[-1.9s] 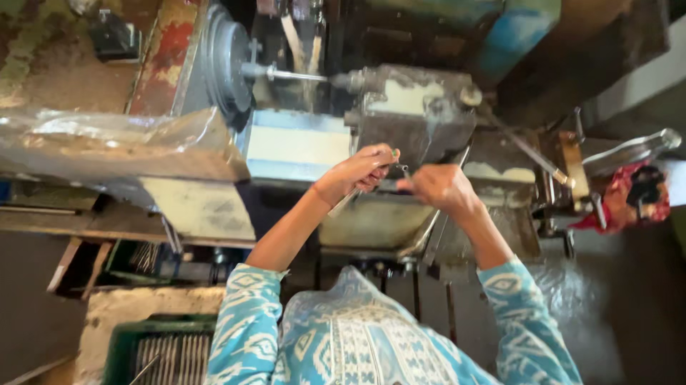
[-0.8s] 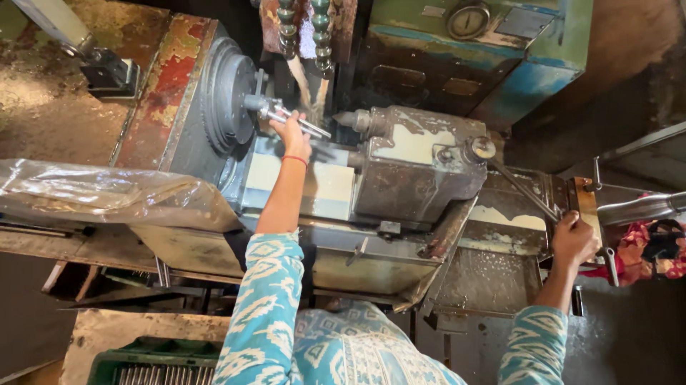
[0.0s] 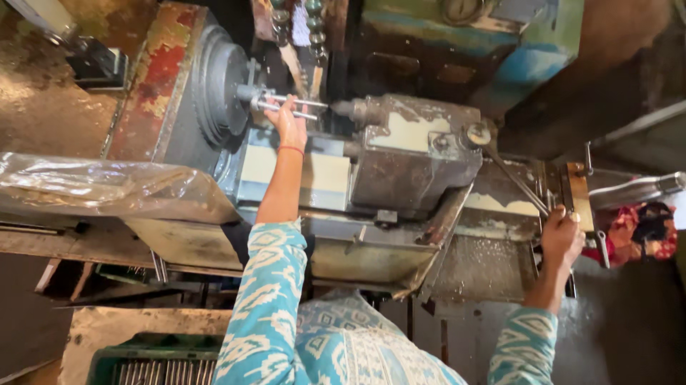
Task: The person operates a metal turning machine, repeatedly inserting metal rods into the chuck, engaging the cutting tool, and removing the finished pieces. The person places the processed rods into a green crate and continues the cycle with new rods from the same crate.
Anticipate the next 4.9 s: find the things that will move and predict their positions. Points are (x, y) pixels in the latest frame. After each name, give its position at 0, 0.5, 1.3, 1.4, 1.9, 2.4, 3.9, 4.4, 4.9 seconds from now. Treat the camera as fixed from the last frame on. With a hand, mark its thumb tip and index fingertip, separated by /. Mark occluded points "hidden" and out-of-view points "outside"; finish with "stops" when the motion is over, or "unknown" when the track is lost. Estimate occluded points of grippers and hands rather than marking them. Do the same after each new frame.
steel rod: (289, 111) (279, 100) outside outside outside outside hidden hidden hidden
ring-shaped lathe dog clamp: (257, 103) (236, 75) outside outside outside outside outside outside outside
long metal tailstock lever: (519, 182) (532, 193) stops
left hand: (291, 100)/(272, 98) (275, 71)/(268, 77) (192, 337)/(187, 348) (194, 341)/(191, 361) outside (145, 384)/(160, 383) outside outside outside
right hand: (559, 205)/(556, 227) (503, 286)/(499, 291) (309, 300)/(305, 304) (252, 330)/(250, 340) (182, 372)/(184, 380) outside (341, 370)/(343, 360) (321, 370)/(322, 359) (322, 365)/(323, 355)

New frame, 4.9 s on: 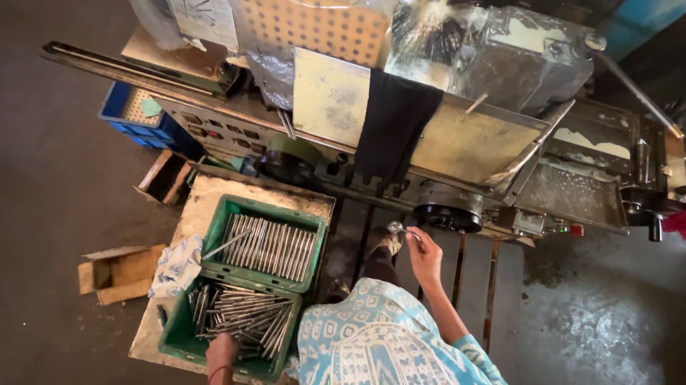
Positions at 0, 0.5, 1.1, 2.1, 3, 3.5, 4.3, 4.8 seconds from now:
steel rod: hidden (210, 317) (354, 217) (339, 252) (378, 229) (395, 212) (438, 107) (427, 66)
ring-shaped lathe dog clamp: (396, 228) (397, 233) (363, 204) (364, 215) (385, 222) (396, 212) (460, 64) hidden
small metal tightening key: hidden hidden hidden hidden (433, 266) (431, 231) hidden hidden
left hand: (239, 338)/(233, 340) (215, 310)/(214, 313) (360, 221)/(356, 199) (370, 213)/(366, 216) (400, 229)/(394, 223) (418, 213)/(408, 217) (457, 62)/(450, 73) (421, 26)/(411, 30)
right hand: (408, 236)/(408, 231) (408, 239)/(409, 233) (387, 217)/(386, 208) (376, 231)/(391, 223) (418, 278)/(426, 272) (428, 240)/(448, 242) (604, 124)/(604, 136) (679, 123)/(668, 141)

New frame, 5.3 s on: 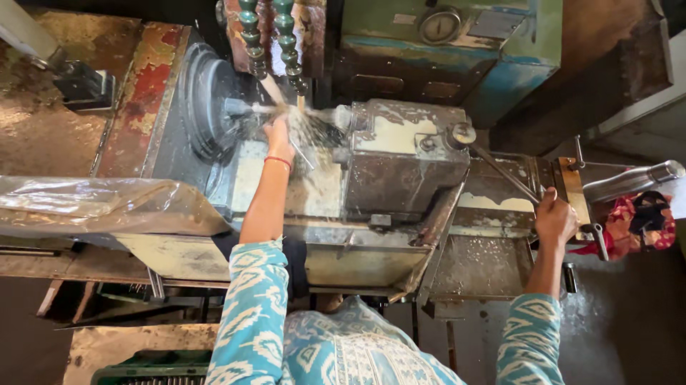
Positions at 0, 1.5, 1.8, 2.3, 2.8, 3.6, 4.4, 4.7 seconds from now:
steel rod: (292, 110) (292, 110) (292, 128) (292, 119) (287, 127) (277, 117) (172, 311) (146, 384)
steel rod: (300, 154) (300, 141) (304, 147) (302, 118) (296, 125) (285, 111) (265, 120) (265, 120)
ring-shaped lathe dog clamp: hidden hidden (278, 116) (273, 106) (271, 112) (254, 108) (234, 117) hidden
ring-shaped lathe dog clamp: hidden (257, 109) (263, 111) (260, 109) (258, 116) (244, 117) (186, 287) (165, 351)
left hand: (284, 109)/(281, 107) (285, 115)/(277, 109) (294, 113)/(282, 112) (292, 110)/(275, 103) (285, 117)/(272, 112) (273, 108)/(256, 107) (204, 276)/(202, 289) (181, 342)/(177, 352)
right hand: (552, 183)/(548, 202) (548, 188)/(546, 206) (549, 185)/(545, 204) (555, 187)/(550, 205) (555, 188)/(549, 204) (555, 199)/(553, 204) (445, 291)/(429, 295) (290, 302)/(286, 305)

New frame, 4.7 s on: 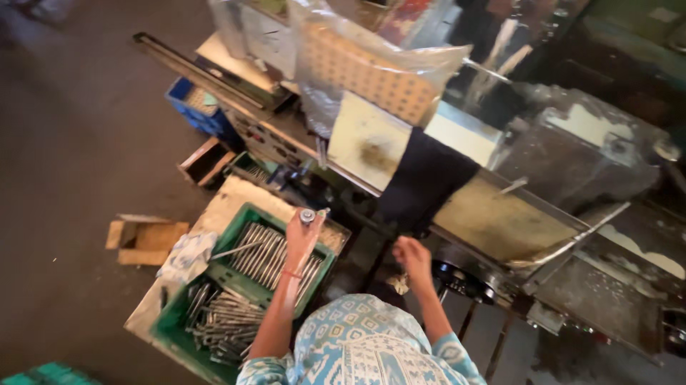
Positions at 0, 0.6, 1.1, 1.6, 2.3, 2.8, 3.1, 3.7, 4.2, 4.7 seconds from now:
steel rod: (307, 217) (286, 254) (287, 256) (279, 243) (311, 256) hidden hidden hidden hidden hidden
steel rod: (237, 249) (237, 249) (237, 249) (237, 249) (237, 249) (254, 248) hidden hidden hidden hidden
ring-shaped lathe dog clamp: (308, 215) (287, 253) (287, 255) (294, 227) (328, 193) (417, 280) (417, 276) (402, 279) (399, 276) (381, 270)
left hand: (322, 214)/(314, 221) (301, 240)/(288, 253) (304, 243)/(285, 255) (289, 221)/(289, 243) (322, 253)/(314, 251) (252, 250)/(250, 248) (280, 253)/(280, 246) (306, 242)/(306, 244) (245, 290)/(233, 274) (244, 322)/(246, 325)
right hand: (403, 240)/(396, 242) (317, 231)/(312, 241) (311, 231)/(305, 241) (301, 235)/(302, 231) (348, 201)/(350, 196) (433, 289)/(437, 287) (432, 287)/(436, 285) (417, 289)/(422, 286) (413, 287)/(416, 283) (394, 278)/(398, 272)

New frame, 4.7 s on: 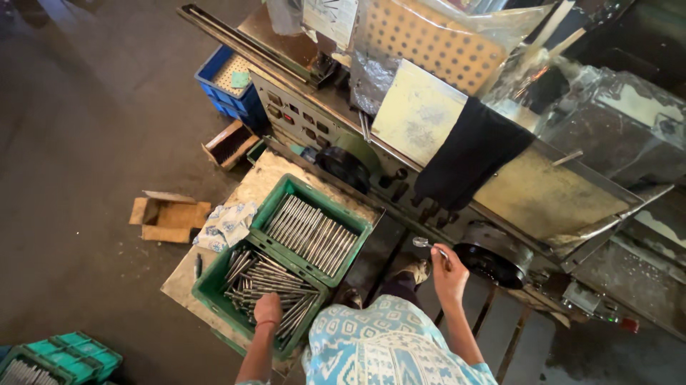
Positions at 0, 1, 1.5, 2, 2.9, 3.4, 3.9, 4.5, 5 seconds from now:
steel rod: hidden (382, 221) (398, 221) (411, 232) (447, 240) (447, 242) (447, 232) (409, 259) (488, 170)
ring-shaped lathe dog clamp: (421, 242) (408, 209) (405, 213) (413, 228) (452, 239) (454, 234) (448, 229) (450, 230) (533, 145)
small metal tightening key: hidden hidden hidden hidden hidden (490, 273) (474, 265) hidden hidden
left hand: (275, 295)/(276, 298) (386, 222)/(383, 232) (409, 223)/(406, 206) (429, 239)/(422, 229) (467, 250)/(458, 241) (467, 240)/(457, 238) (468, 236)/(457, 236) (446, 230)/(441, 234) (530, 160)/(525, 159)
right hand: (433, 249)/(436, 245) (432, 220)/(430, 214) (421, 231)/(423, 223) (442, 232)/(433, 248) (466, 272)/(472, 257) (472, 286)/(481, 283) (463, 274)/(459, 268) (452, 251)/(463, 257) (615, 210)/(611, 204)

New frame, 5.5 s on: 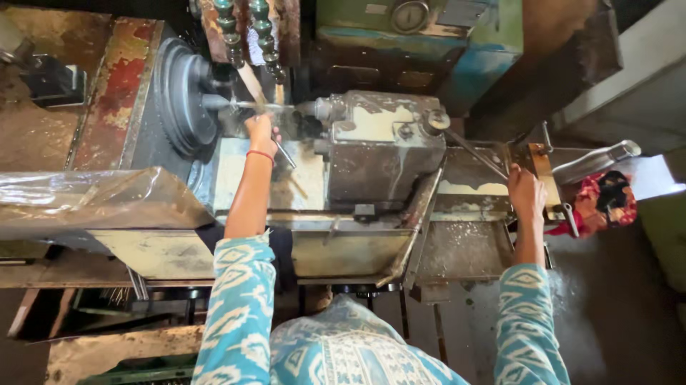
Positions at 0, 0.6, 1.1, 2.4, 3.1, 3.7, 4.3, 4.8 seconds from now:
steel rod: (270, 106) (265, 122) (275, 112) (259, 115) (200, 243) outside outside outside
steel rod: (283, 152) (278, 149) (286, 112) (268, 110) (247, 113) hidden hidden hidden
ring-shaped lathe dog clamp: (236, 105) (235, 109) (244, 104) (225, 117) (201, 199) outside outside outside
ring-shaped lathe dog clamp: hidden hidden (257, 100) (235, 109) (216, 113) hidden hidden hidden
long metal tailstock lever: (479, 155) (481, 161) (483, 161) (483, 161) (494, 164) hidden hidden hidden
left hand: (269, 114)/(267, 112) (267, 119)/(254, 112) (274, 105)/(259, 103) (255, 107)/(237, 107) (222, 201)/(221, 212) (147, 372)/outside outside outside
right hand: (513, 163)/(515, 176) (518, 167)/(518, 183) (526, 167)/(523, 181) (512, 169)/(518, 183) (439, 287)/(432, 294) (237, 339)/(240, 346) outside outside

